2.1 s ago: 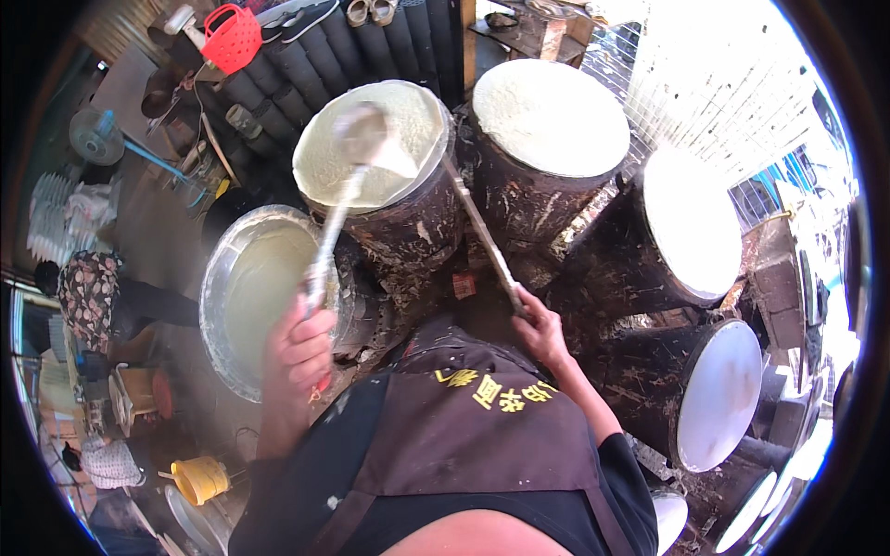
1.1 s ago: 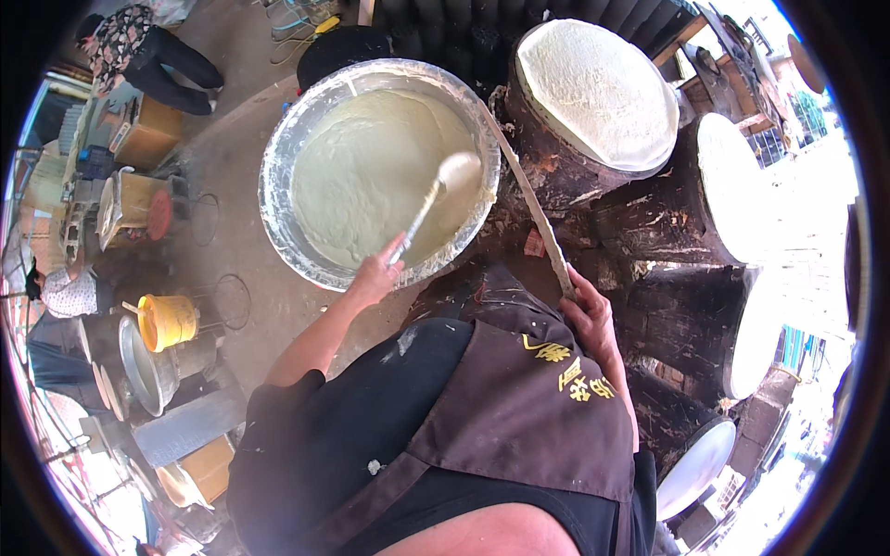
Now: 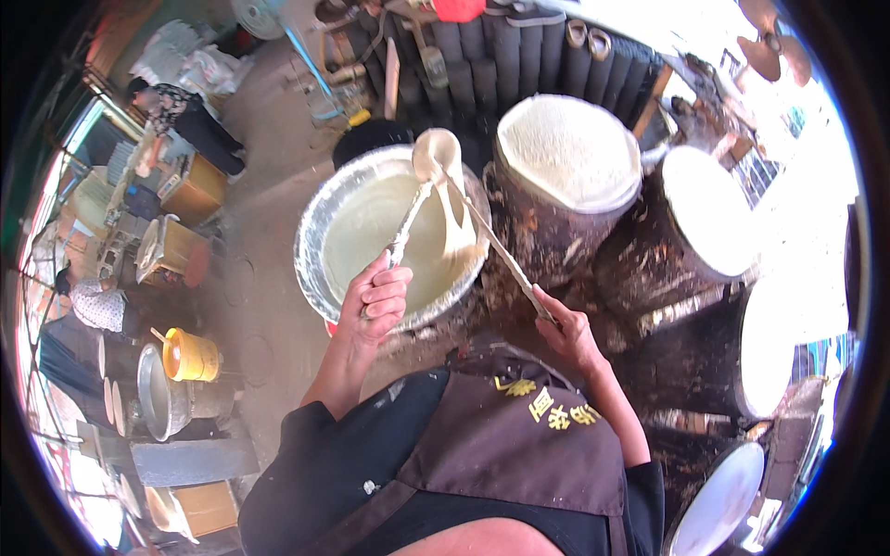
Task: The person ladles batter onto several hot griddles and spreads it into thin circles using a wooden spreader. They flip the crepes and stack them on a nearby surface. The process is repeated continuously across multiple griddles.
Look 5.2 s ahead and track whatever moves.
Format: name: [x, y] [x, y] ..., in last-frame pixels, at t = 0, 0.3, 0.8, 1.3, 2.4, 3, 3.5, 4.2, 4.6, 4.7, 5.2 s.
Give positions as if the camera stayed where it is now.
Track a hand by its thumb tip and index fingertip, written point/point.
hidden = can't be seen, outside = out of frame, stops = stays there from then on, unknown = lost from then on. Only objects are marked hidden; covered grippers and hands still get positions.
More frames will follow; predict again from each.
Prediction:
long-handled metal ladle: [419, 200] [343, 86] [396, 203] [398, 205] [401, 220] [402, 232] [487, 217] [742, 464] [727, 533] [717, 537] hidden
long wooden spreader stick: [502, 253] [484, 135] [465, 268] [502, 217] [475, 198] [491, 261] [562, 275] [684, 497] outside outside [666, 554]
left hand: [383, 254]/[399, 246] [315, 217]/[324, 182] [373, 255]/[383, 245] [376, 274]/[387, 252] [390, 280]/[398, 259] [375, 285]/[386, 268] [424, 265]/[444, 247] [722, 442]/[725, 444] [715, 516]/[711, 516] [711, 519]/[707, 519] [778, 483]/[785, 485]
right hand: [542, 323]/[538, 289] [559, 269]/[559, 226] [524, 319]/[515, 291] [533, 302]/[534, 274] [520, 293]/[517, 257] [526, 321]/[520, 298] [568, 357]/[569, 331] [614, 529]/[634, 527] outside outside [621, 535]/[632, 548]

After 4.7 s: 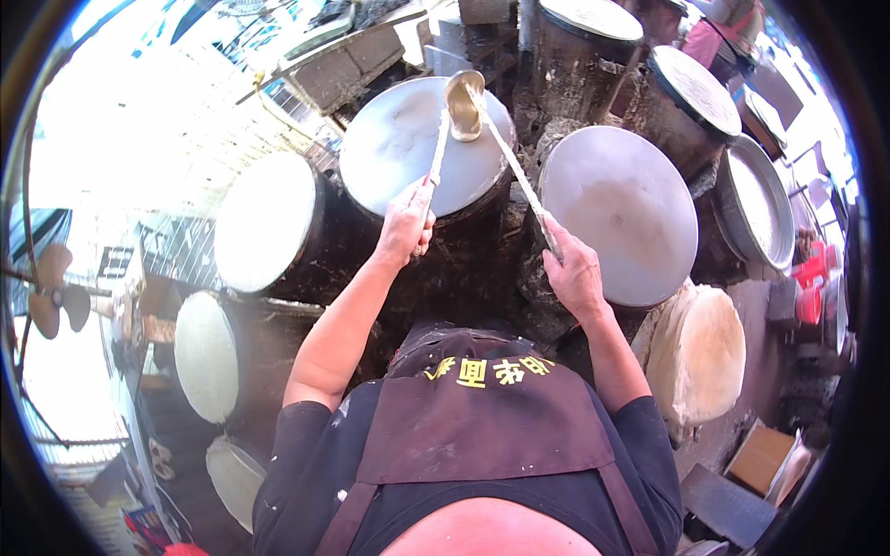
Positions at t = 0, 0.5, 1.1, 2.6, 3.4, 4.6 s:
long-handled metal ladle: [442, 139] [348, 65] [303, 156] [230, 167] [224, 194] [229, 196]
long wooden spreader stick: [513, 163] [507, 169] [499, 151] [418, 125] [415, 137] [409, 153]
left hand: [425, 188]/[433, 181] [332, 121]/[330, 98] [255, 243]/[281, 225] [214, 295]/[237, 264] [217, 319]/[239, 288] [225, 324]/[250, 291]
right hand: [548, 251]/[547, 215] [515, 262]/[522, 231] [496, 222]/[505, 191] [446, 175]/[441, 151] [479, 173]/[459, 153] [491, 145]/[475, 139]

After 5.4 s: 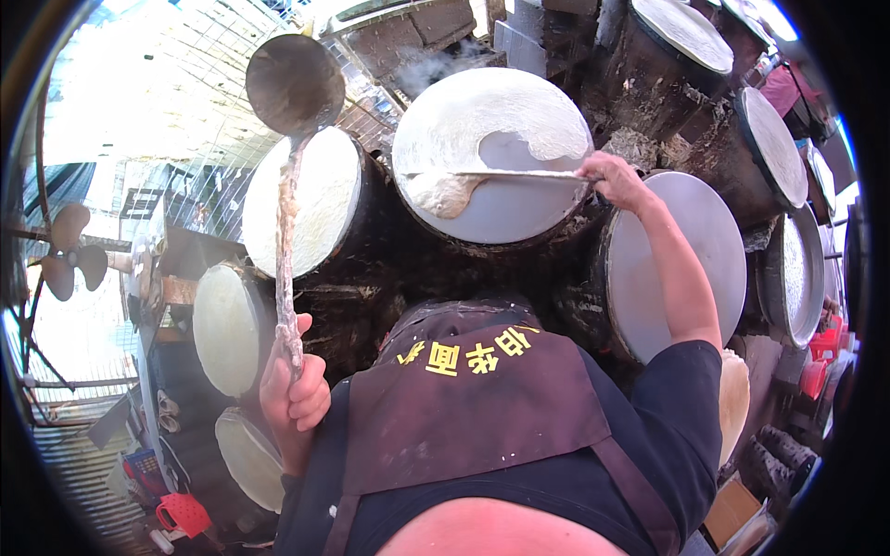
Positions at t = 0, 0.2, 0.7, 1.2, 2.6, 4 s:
long-handled metal ladle: [288, 195] [290, 195] [248, 196] [287, 196] [360, 163] [403, 211]
long wooden spreader stick: [501, 174] [563, 208] [436, 208] [532, 227] [544, 134] [573, 214]
left hand: [269, 357]/[302, 314] [268, 344]/[298, 306] [226, 321]/[256, 285] [237, 309]/[279, 278] [274, 310]/[319, 280] [359, 265]/[385, 255]
right hand: [600, 184]/[583, 176] [657, 251]/[643, 231] [452, 281]/[460, 254] [527, 281]/[539, 251] [562, 205]/[566, 178] [566, 263]/[576, 229]

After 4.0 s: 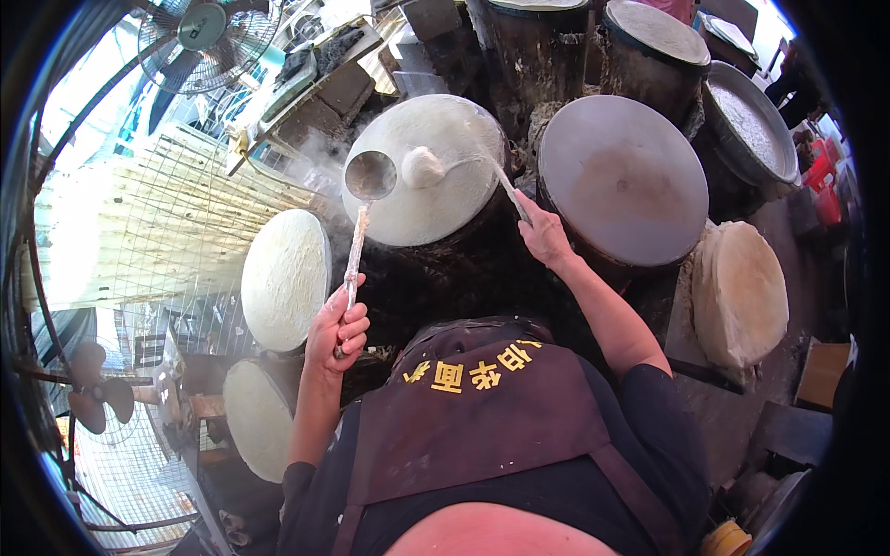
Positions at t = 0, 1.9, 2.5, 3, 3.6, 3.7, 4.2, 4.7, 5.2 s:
long-handled metal ladle: [359, 234] [619, 193] [653, 99] [622, 113] [510, 114] [513, 115] [490, 128] [482, 133] [514, 144]
long wooden spreader stick: [503, 181] [644, 236] [692, 220] [677, 203] [688, 188] [661, 170] [636, 156] [614, 156] [621, 155]
left hand: [340, 290]/[360, 276] [568, 239]/[584, 218] [607, 153]/[621, 118] [539, 187]/[564, 178] [419, 248]/[456, 231] [420, 249]/[456, 232] [393, 254]/[429, 238] [395, 275]/[431, 255] [448, 301]/[477, 273]
right hand: [520, 223]/[513, 191] [626, 343]/[646, 313] [661, 319]/[680, 291] [655, 275]/[672, 251] [662, 252]/[676, 228] [646, 238]/[658, 213] [641, 221]/[646, 193] [638, 225]/[641, 196] [655, 216]/[653, 186]

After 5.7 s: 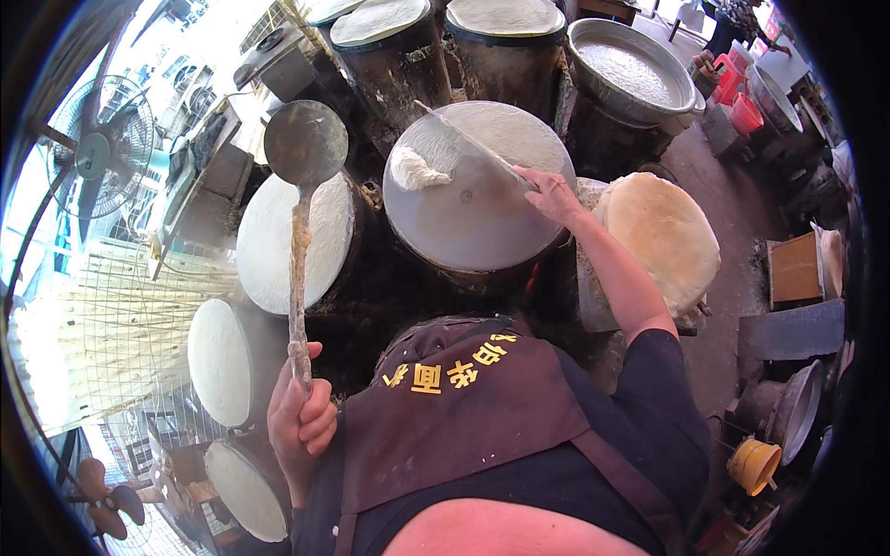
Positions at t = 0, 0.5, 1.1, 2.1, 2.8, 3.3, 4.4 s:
long-handled metal ladle: [300, 232] [297, 234] [318, 251] [254, 248] [329, 267] [375, 245] [414, 216]
long wooden spreader stick: [480, 146] [460, 178] [512, 196] [421, 246] [454, 264] [536, 232] [569, 196]
left hand: [285, 379]/[312, 348] [286, 383]/[313, 351] [314, 398]/[340, 364] [234, 374]/[261, 338] [277, 380]/[308, 345] [312, 379]/[345, 340] [353, 365]/[381, 327]
right hand: [530, 198]/[512, 172] [543, 203]/[519, 187] [586, 197]/[566, 186] [438, 303]/[440, 274] [493, 325]/[496, 297] [550, 301]/[552, 274] [574, 268]/[584, 238]

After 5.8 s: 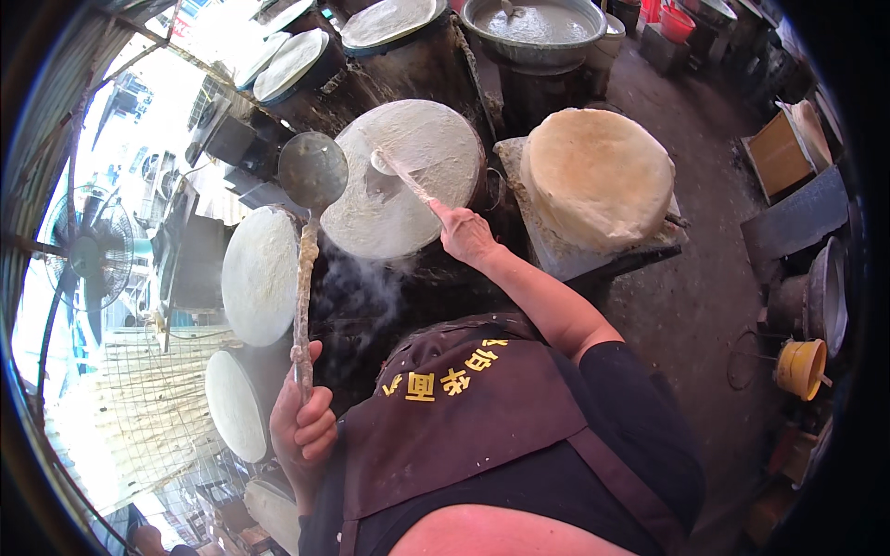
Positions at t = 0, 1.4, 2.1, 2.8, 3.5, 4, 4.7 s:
long-handled metal ladle: [307, 250] [307, 275] [317, 270] [357, 218] [307, 278] [301, 337] [293, 345]
long wooden spreader stick: [410, 181] [396, 192] [436, 216] [447, 233] [449, 241] [407, 204] [401, 161]
left hand: [284, 381]/[311, 349] [298, 389]/[321, 356] [303, 350]/[324, 326] [364, 273]/[360, 254] [305, 354]/[324, 328] [298, 419]/[308, 393] [295, 425]/[300, 398]
right hand: [451, 226]/[438, 200] [473, 205]/[446, 198] [467, 269]/[461, 240] [488, 288]/[485, 254] [499, 315]/[486, 285] [444, 233]/[435, 223] [444, 196]/[434, 179]

